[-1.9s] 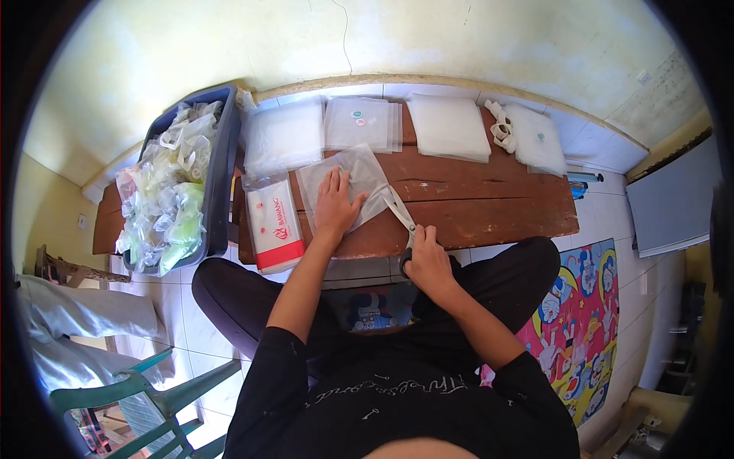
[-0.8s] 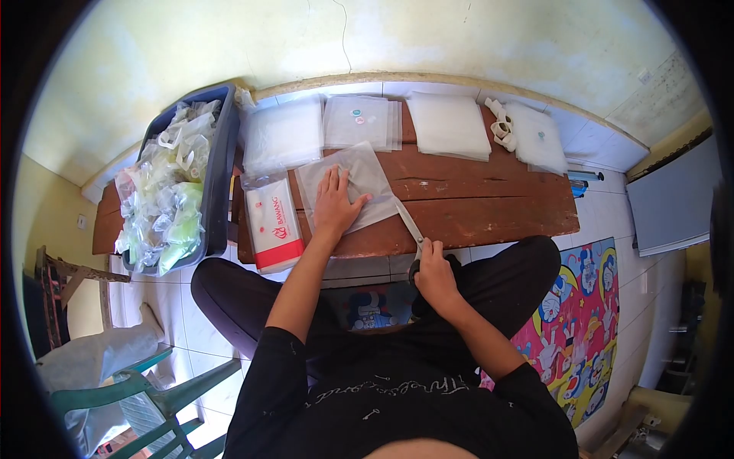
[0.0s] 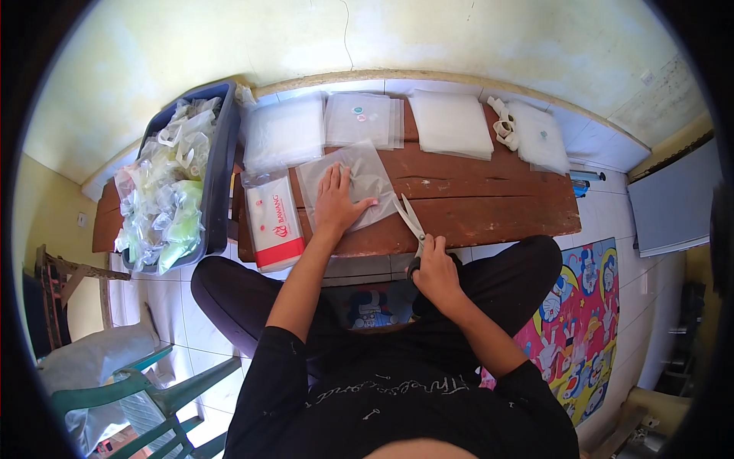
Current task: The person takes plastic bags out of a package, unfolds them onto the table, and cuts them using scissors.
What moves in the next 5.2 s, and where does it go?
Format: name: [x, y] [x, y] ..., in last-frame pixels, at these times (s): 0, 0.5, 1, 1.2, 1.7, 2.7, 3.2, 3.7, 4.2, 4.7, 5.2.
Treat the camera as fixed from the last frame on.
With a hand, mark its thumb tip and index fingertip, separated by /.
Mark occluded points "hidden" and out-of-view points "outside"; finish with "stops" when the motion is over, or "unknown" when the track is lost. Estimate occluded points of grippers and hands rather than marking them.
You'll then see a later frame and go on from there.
black-handled scissors: [421, 236] [422, 236] [421, 233] [419, 230] [418, 225] [413, 210] [412, 208] [406, 195] [399, 181] [394, 166] [391, 155]
right hand: [421, 266]/[431, 238] [422, 266]/[431, 239] [421, 263]/[430, 237] [419, 259]/[428, 233] [420, 253]/[427, 227] [408, 239]/[421, 217] [405, 239]/[420, 216] [401, 225]/[413, 202] [404, 205]/[409, 186] [405, 187]/[404, 170] [405, 173]/[401, 158]

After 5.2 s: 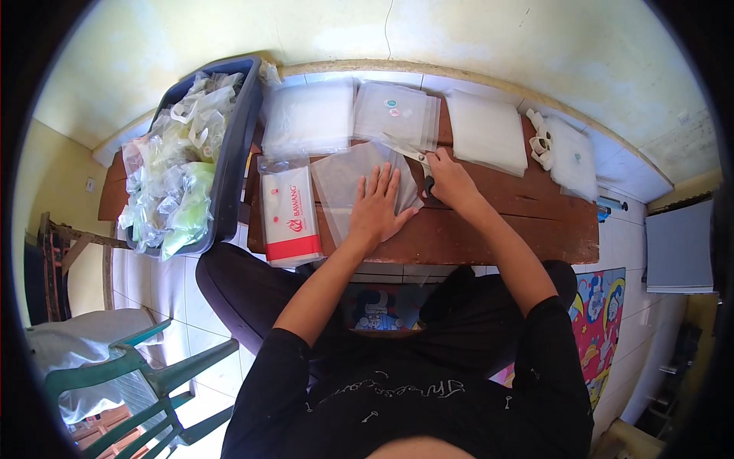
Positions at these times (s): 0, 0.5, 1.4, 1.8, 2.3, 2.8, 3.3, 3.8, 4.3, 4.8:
black-handled scissors: [422, 157] [421, 111] [454, 190] stops
clear plastic bag: hidden hidden [370, 190] [370, 188] [381, 190] [405, 200] [398, 193] [397, 181] [350, 131] [315, 120]
right hand: [436, 180]/[433, 163] [423, 138]/[428, 119] [447, 224]/[463, 195] [459, 218]/[462, 198] [434, 197]/[444, 168] [428, 187]/[430, 185] [434, 190]/[437, 190] [438, 189]/[439, 182] [394, 136]/[392, 125] [350, 114]/[354, 104]

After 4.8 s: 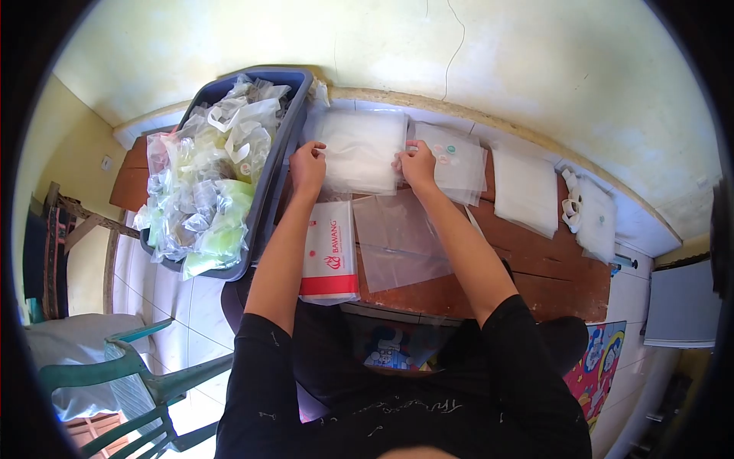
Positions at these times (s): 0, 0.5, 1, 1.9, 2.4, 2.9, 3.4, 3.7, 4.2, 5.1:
clear plastic bag half: [401, 240] [401, 240] [413, 241] [465, 234] [522, 209] [527, 191] stops
left hand: [322, 155]/[323, 148] [360, 173]/[358, 160] [391, 230]/[390, 221] [431, 205]/[433, 205] [490, 189]/[487, 179] [500, 188]/[498, 171] [500, 190]/[500, 180] [503, 193]/[504, 182] [438, 234]/[437, 228] [325, 221]/[314, 202]
right hand: [399, 153]/[404, 144] [424, 182]/[434, 166] [440, 231]/[450, 219] [507, 248]/[506, 239] [550, 208]/[547, 209] [557, 198]/[556, 196] [551, 200]/[558, 193] [551, 206]/[556, 199] [493, 218]/[495, 213] [329, 183]/[321, 181]

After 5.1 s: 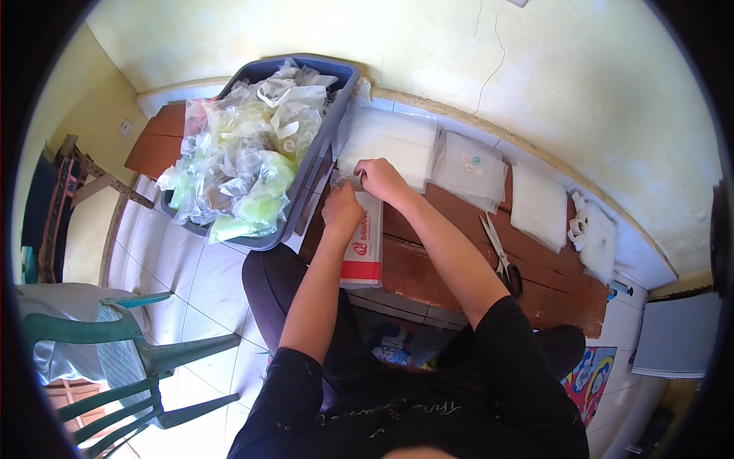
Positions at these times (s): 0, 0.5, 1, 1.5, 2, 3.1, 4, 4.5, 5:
red and white bag package: [359, 235] [361, 241] [363, 245] [362, 248] [373, 244] [383, 249] [370, 238] [364, 231] [364, 231]
long clear plastic bag: hidden hidden hidden hidden [380, 188] [396, 178] [419, 113] [474, 173] [459, 243]
left hand: [357, 208]/[348, 190] [364, 212]/[348, 196] [369, 214]/[350, 196] [369, 202]/[363, 178] [376, 202]/[370, 192] [381, 212]/[378, 198] [362, 193]/[358, 187] [387, 184]/[418, 190] [423, 246]/[425, 239]
right hand: [365, 173]/[358, 170] [368, 194]/[368, 190] [374, 195]/[371, 192] [374, 200]/[374, 198] [383, 178]/[385, 177] [407, 146]/[408, 146] [502, 90]/[497, 89] [534, 154]/[532, 155] [496, 236]/[492, 236]

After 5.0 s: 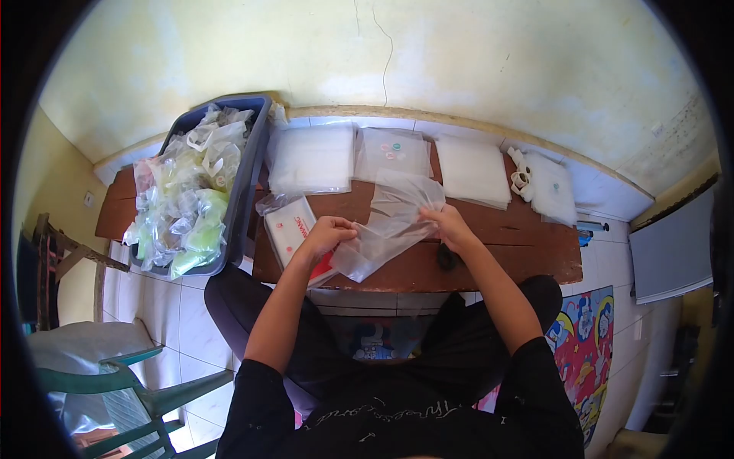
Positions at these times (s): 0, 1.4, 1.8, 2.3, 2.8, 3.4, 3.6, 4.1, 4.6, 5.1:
long clear plastic bag: [390, 226] [390, 225] [390, 230] [395, 219] [392, 223] [391, 218] [389, 205] [391, 237] [409, 222] [390, 223]
left hand: [356, 237]/[358, 231] [356, 211]/[358, 203] [367, 227]/[366, 214] [367, 225]/[365, 208] [361, 222]/[362, 222] [366, 218]/[366, 204] [360, 214]/[363, 206] [348, 214]/[341, 197] [365, 242]/[366, 226] [347, 223]/[341, 213]
right hand: [424, 209]/[422, 210] [429, 214]/[422, 198] [426, 213]/[422, 203] [437, 209]/[431, 192] [427, 215]/[425, 199] [426, 211]/[423, 192] [431, 202]/[424, 190] [435, 211]/[426, 215] [452, 196]/[448, 189] [442, 218]/[437, 213]

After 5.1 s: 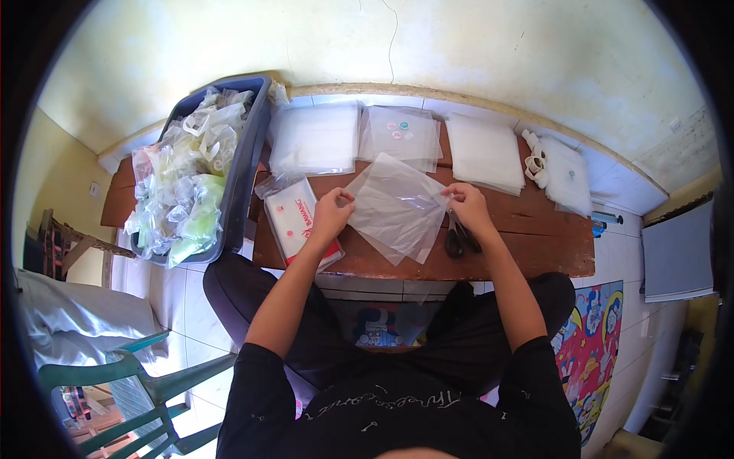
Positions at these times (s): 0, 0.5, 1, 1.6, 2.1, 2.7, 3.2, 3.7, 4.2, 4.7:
long clear plastic bag: [396, 207] [392, 214] [385, 215] [382, 216] [382, 217] [369, 209] [365, 206] [370, 208] stops
left hand: [350, 206]/[344, 195] [356, 203]/[350, 184] [346, 199]/[331, 191] [346, 205]/[338, 197] [347, 209]/[339, 207] [337, 194]/[339, 189] [330, 196]/[321, 185] [330, 199]/[320, 182] [333, 199]/[316, 183] [338, 203]/[322, 180]
right hand: [451, 202]/[446, 197] [426, 208]/[433, 187] [372, 232]/[376, 204] [369, 218]/[374, 189] [373, 219]/[378, 193] [399, 185]/[416, 169] [402, 187]/[409, 171] [440, 213]/[437, 197] [460, 237]/[459, 218] [451, 243]/[458, 224]

